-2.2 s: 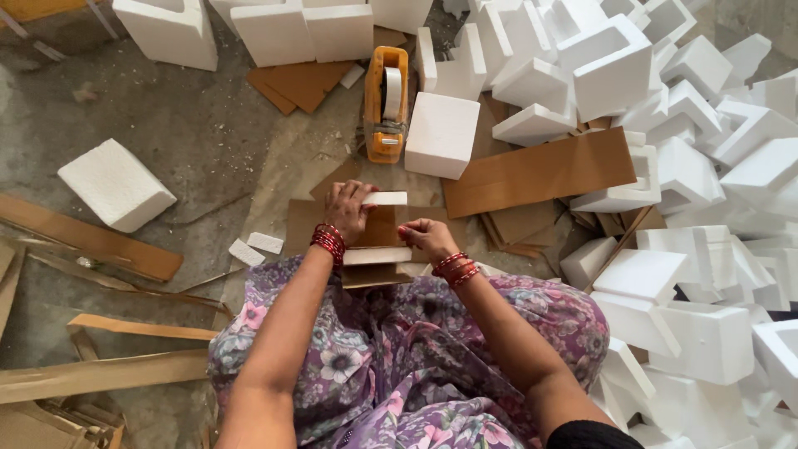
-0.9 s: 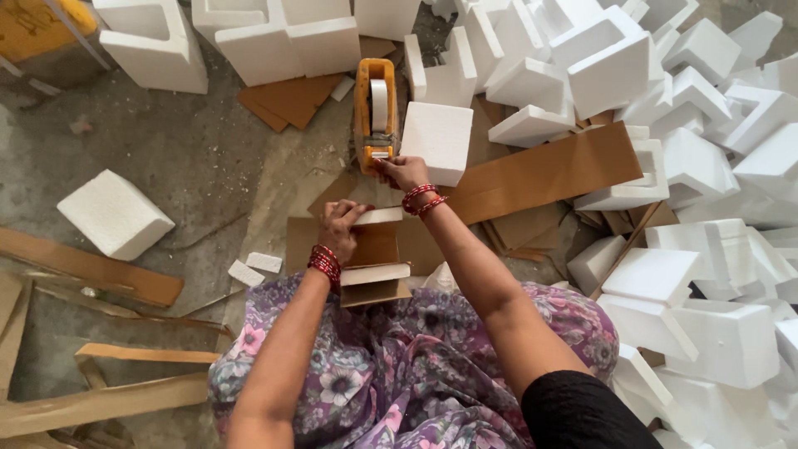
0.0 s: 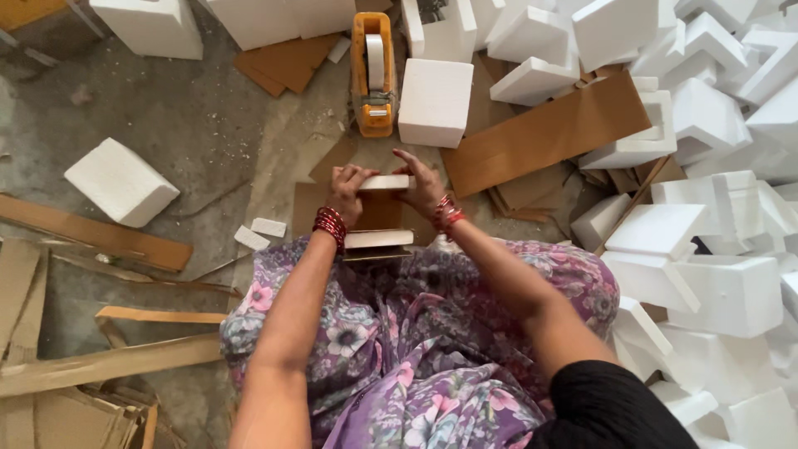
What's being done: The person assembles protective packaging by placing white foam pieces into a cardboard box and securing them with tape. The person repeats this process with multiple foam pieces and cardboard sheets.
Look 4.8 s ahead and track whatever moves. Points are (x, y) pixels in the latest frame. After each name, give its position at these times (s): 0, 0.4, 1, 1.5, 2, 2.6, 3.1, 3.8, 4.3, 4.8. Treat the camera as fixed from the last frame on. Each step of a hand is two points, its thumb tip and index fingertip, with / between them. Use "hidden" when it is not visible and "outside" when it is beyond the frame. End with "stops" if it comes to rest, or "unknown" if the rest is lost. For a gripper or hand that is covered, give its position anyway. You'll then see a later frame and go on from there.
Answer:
U-shaped foam piece wrapped in cardboard: (380, 213) (387, 211) (401, 207) (402, 209) (404, 208) (408, 211) (407, 218) (408, 216) (400, 195) (391, 195)
left hand: (352, 197)/(375, 174) (349, 194)/(366, 171) (386, 185)/(381, 166) (374, 186)/(384, 164) (381, 195)/(386, 166) (391, 196)/(381, 177) (381, 194)/(377, 181) (387, 199)/(377, 182) (369, 192)/(351, 182) (377, 199)/(356, 161)
right hand: (394, 196)/(397, 155) (420, 180)/(412, 162) (389, 124)/(392, 135) (392, 206)/(395, 213) (391, 210)/(390, 201) (385, 131)/(386, 135) (393, 176)/(388, 170) (387, 169)/(392, 153) (412, 166)/(415, 152) (402, 191)/(421, 206)

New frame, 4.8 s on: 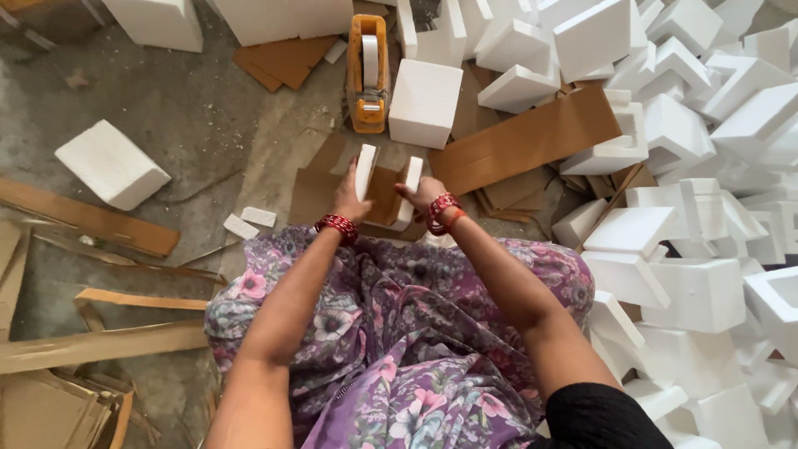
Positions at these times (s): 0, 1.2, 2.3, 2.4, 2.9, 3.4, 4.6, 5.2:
left hand: (372, 194)/(355, 155) (385, 173)/(383, 153) (386, 169)/(383, 150) (386, 170)/(382, 151) (387, 168)/(383, 150) (386, 170)/(382, 151) (382, 174)/(386, 152) (373, 154)/(389, 136)
right hand: (398, 188)/(415, 205) (383, 184)/(388, 172) (404, 177)/(402, 172) (410, 187)/(406, 182) (381, 190)/(376, 191) (395, 190)/(394, 186) (399, 173)/(398, 145) (398, 161)/(401, 136)

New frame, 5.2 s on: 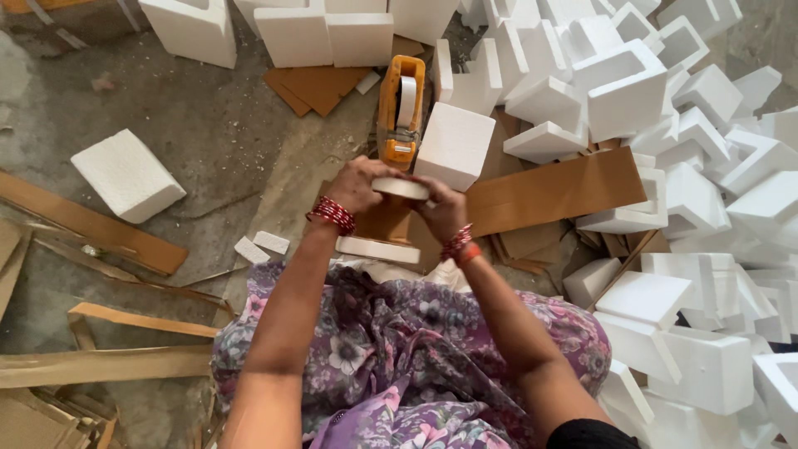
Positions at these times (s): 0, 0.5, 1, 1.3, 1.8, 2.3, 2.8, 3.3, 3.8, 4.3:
left hand: (381, 194)/(398, 177) (373, 200)/(382, 179) (374, 197)/(385, 178) (374, 197)/(387, 184) (370, 205)/(383, 188) (361, 197)/(381, 181) (364, 200)/(381, 183) (365, 194)/(385, 183) (369, 201)/(389, 190) (372, 204)/(377, 185)
right hand: (405, 203)/(411, 179) (414, 132)/(417, 142) (407, 182)/(408, 188) (402, 227)/(403, 227) (402, 217)/(408, 210) (399, 200)/(407, 196) (393, 148)/(390, 153) (382, 195)/(381, 199) (409, 209)/(418, 180) (427, 178)/(420, 171)

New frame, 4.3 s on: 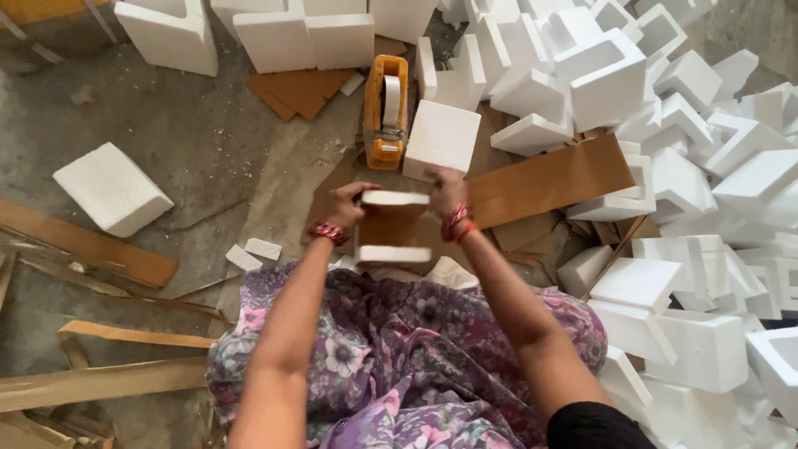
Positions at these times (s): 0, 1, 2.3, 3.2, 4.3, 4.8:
U-shaped foam piece wrapped in cardboard: (394, 227) (403, 228) (404, 224) (407, 233) (402, 215) (400, 209)
left hand: (373, 206)/(377, 186) (389, 205)/(396, 186) (385, 209)/(383, 193) (392, 219)/(389, 197) (380, 202)/(383, 180) (384, 190)/(382, 171)
right hand: (427, 179)/(420, 172) (397, 227)/(397, 231) (391, 148)/(392, 158) (405, 202)/(412, 194) (426, 160)/(428, 150) (398, 138)/(396, 144)

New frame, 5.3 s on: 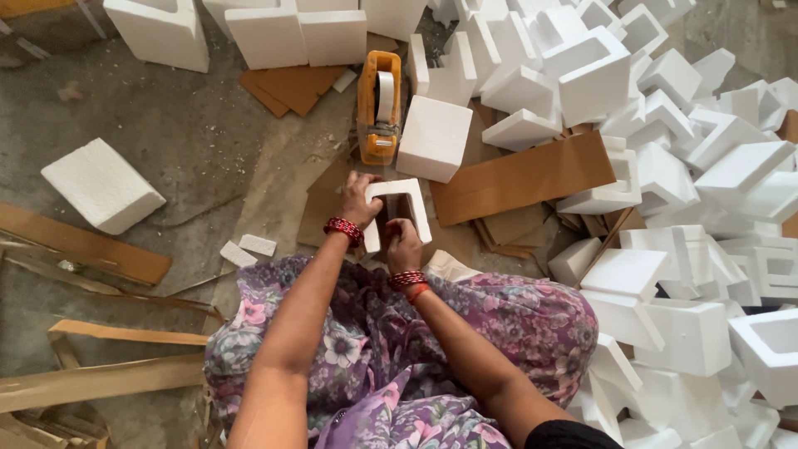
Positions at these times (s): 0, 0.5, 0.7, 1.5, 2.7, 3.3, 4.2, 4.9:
U-shaped foam piece wrapped in cardboard: (397, 213) (396, 216) (395, 218) (399, 244) (401, 276) hidden hidden hidden
white U-shaped foam piece: (434, 137) (434, 137) (434, 137) (434, 137) (434, 137) (434, 137) (473, 187) (471, 207)
left hand: (377, 200)/(378, 180) (377, 204)/(378, 184) (377, 206)/(378, 185) (383, 232)/(378, 212) (388, 289)/(388, 289) (325, 212)/(318, 203) (327, 210)/(304, 189) (330, 194)/(317, 187)
right hand: (397, 228)/(394, 221) (376, 213)/(380, 204) (378, 244)/(375, 239) (384, 183)/(383, 184) (402, 220)/(413, 198) (507, 218)/(508, 187) (473, 219)/(497, 178) (448, 205)/(462, 192)

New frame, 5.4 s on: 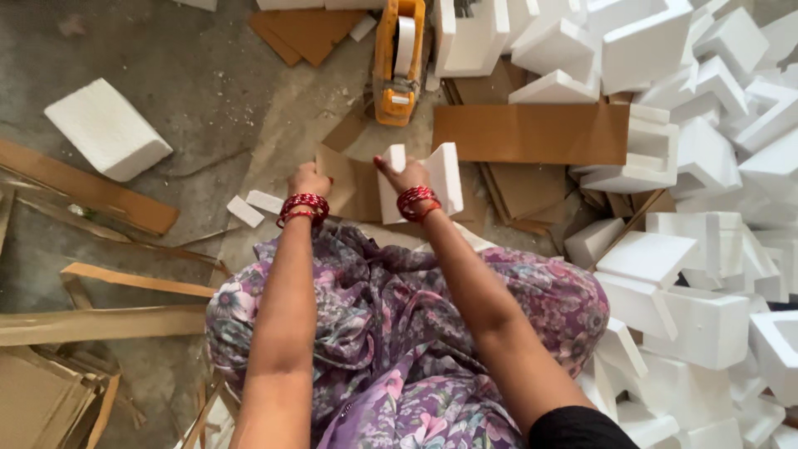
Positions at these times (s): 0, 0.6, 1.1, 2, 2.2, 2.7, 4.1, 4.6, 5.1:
white U-shaped foam piece: (420, 183) (397, 183) (393, 176) (388, 175) (381, 171) (398, 184) (412, 226) (406, 230) (405, 226)
brown cardboard strip: (374, 193) (419, 193) (448, 182) (393, 203) (378, 201) (399, 215) hidden hidden hidden
light orange cardboard sheet: hidden hidden hidden hidden hidden hidden (342, 61) (428, 57) (518, 54)
left hand: (331, 177)/(323, 172) (376, 193)/(367, 193) (373, 188)/(347, 133) (370, 209)/(347, 187) (347, 197)/(330, 177) (384, 227)/(394, 149) (412, 230)/(411, 180) (409, 246)/(411, 179) (407, 228)/(399, 191)
right hand: (376, 160)/(394, 169) (364, 150)/(367, 168) (470, 165)/(476, 166) (415, 180)/(416, 163) (413, 160)/(401, 141) (405, 160)/(386, 146) (390, 187)/(381, 180) (416, 208)/(414, 176) (440, 199)/(438, 173)

